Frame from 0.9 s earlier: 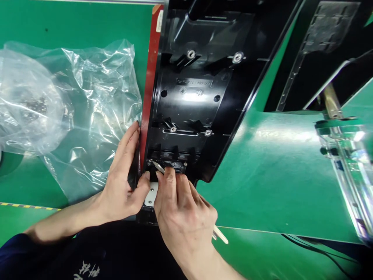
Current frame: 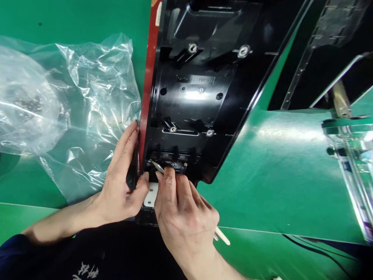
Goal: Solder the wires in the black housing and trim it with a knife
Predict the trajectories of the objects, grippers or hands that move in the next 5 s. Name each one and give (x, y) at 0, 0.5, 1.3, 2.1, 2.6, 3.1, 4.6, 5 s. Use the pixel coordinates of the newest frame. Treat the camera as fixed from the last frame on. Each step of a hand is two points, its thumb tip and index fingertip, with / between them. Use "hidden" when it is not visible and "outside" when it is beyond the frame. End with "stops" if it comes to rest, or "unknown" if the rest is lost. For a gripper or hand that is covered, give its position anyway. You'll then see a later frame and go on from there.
craft knife with pale wooden handle: (221, 235) (220, 233) (227, 229) (240, 226) (234, 227) (237, 229) (234, 226) (238, 225)
right hand: (165, 172)/(169, 165) (163, 174)/(168, 166) (169, 174)/(169, 162) (178, 177)/(170, 162) (171, 176)/(170, 164) (170, 173)/(172, 164) (167, 173)/(169, 164) (176, 177)/(169, 162)

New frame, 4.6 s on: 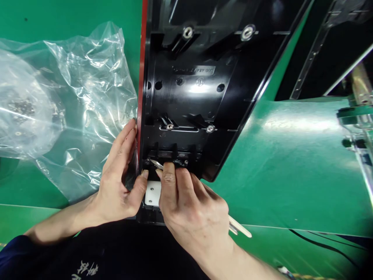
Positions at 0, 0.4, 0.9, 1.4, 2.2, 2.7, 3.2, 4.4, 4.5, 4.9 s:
black plastic housing on red base: (199, 87) (199, 87) (198, 85) (198, 88) (193, 89) (190, 87) hidden (184, 85) stops
metal utility knife: (160, 166) (160, 166) (159, 167) (171, 170) (172, 184) (183, 191) (176, 181) (195, 215) stops
craft knife with pale wooden handle: (238, 226) (242, 225) (240, 235) (259, 269) (263, 270) (269, 268) (262, 260) hidden hidden hidden
left hand: (144, 170)/(147, 138) (145, 169)/(146, 133) (146, 170)/(145, 135) (144, 173)/(143, 132) (151, 157)/(138, 125) (150, 160)/(139, 130) unknown
right hand: (167, 172)/(169, 162) (175, 175)/(168, 160) (169, 178)/(167, 166) (178, 178)/(174, 164) (186, 192)/(184, 173) (193, 194)/(193, 179) (192, 190)/(187, 174) (188, 221)/(198, 197) (185, 229)/(197, 198) (198, 211)/(205, 198)

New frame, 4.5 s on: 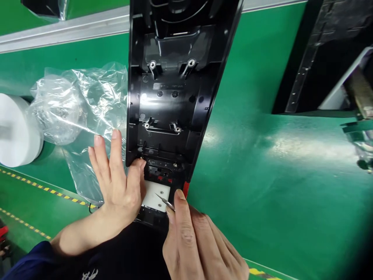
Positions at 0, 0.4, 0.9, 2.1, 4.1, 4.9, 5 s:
black plastic housing on red base: (171, 98) (171, 99) (169, 98) (143, 172) (164, 171) (172, 172) (173, 172)
metal utility knife: (169, 205) (171, 207) (173, 191) (131, 179) (139, 203) stops
left hand: (139, 160)/(143, 163) (141, 162)/(143, 167) (134, 183)/(115, 160) (103, 168)/(106, 155) (111, 179)/(124, 172) (113, 177)/(124, 172) (113, 177)/(125, 172)
right hand: (157, 215)/(170, 188) (174, 204)/(180, 192) (195, 205)/(177, 182) (141, 200)/(132, 171) (144, 219)/(140, 182) (142, 219)/(141, 188) (142, 218)/(141, 188)

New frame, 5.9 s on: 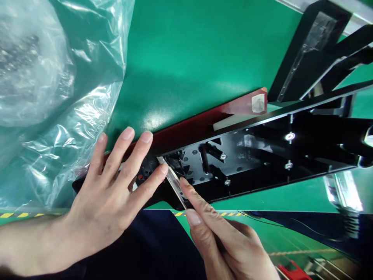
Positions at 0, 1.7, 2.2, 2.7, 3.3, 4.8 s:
black plastic housing on red base: (245, 157) (242, 155) (245, 158) (251, 159) (256, 161) (257, 160)
metal utility knife: (180, 193) (176, 191) (174, 198) (171, 205) (162, 211) (160, 199)
left hand: (131, 175)/(164, 163) (134, 172)/(164, 162) (120, 174)/(144, 170) (120, 171)/(144, 163) (136, 156)/(145, 148) (133, 154)/(151, 148)
right hand: (187, 211)/(177, 180) (195, 226)/(189, 192) unknown

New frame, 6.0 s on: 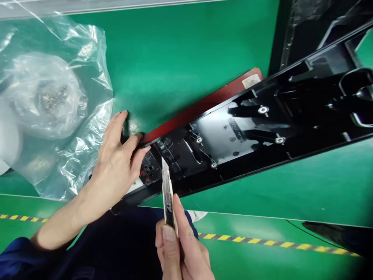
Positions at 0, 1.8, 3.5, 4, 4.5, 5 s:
black plastic housing on red base: (236, 134) (224, 120) (221, 121) (220, 121) (218, 119) (242, 134)
craft knife with pale wooden handle: hidden hidden (169, 191) (154, 184) (155, 205) (155, 233)
left hand: (144, 144)/(141, 134) (125, 156)/(146, 148) (130, 161)/(143, 155) (125, 163)/(142, 154) (123, 155)/(126, 139) (140, 187)/(148, 166)
right hand: (167, 226)/(178, 201) (168, 219)/(178, 195) (169, 221)/(174, 193) (157, 213)/(157, 186) unknown

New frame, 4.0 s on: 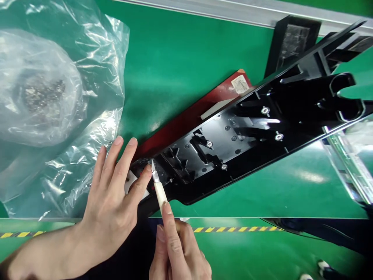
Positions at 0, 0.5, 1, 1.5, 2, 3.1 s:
black plastic housing on red base: (238, 140) (234, 137) (251, 152) (249, 150) stops
craft knife with pale wooden handle: (161, 198) (164, 223) (167, 254) (161, 229) (159, 226) (159, 225)
left hand: (130, 176)/(150, 167) (129, 167)/(132, 150) (146, 203)/(159, 181) (146, 204)/(172, 201) (152, 205)/(173, 196) (146, 203)/(169, 193)

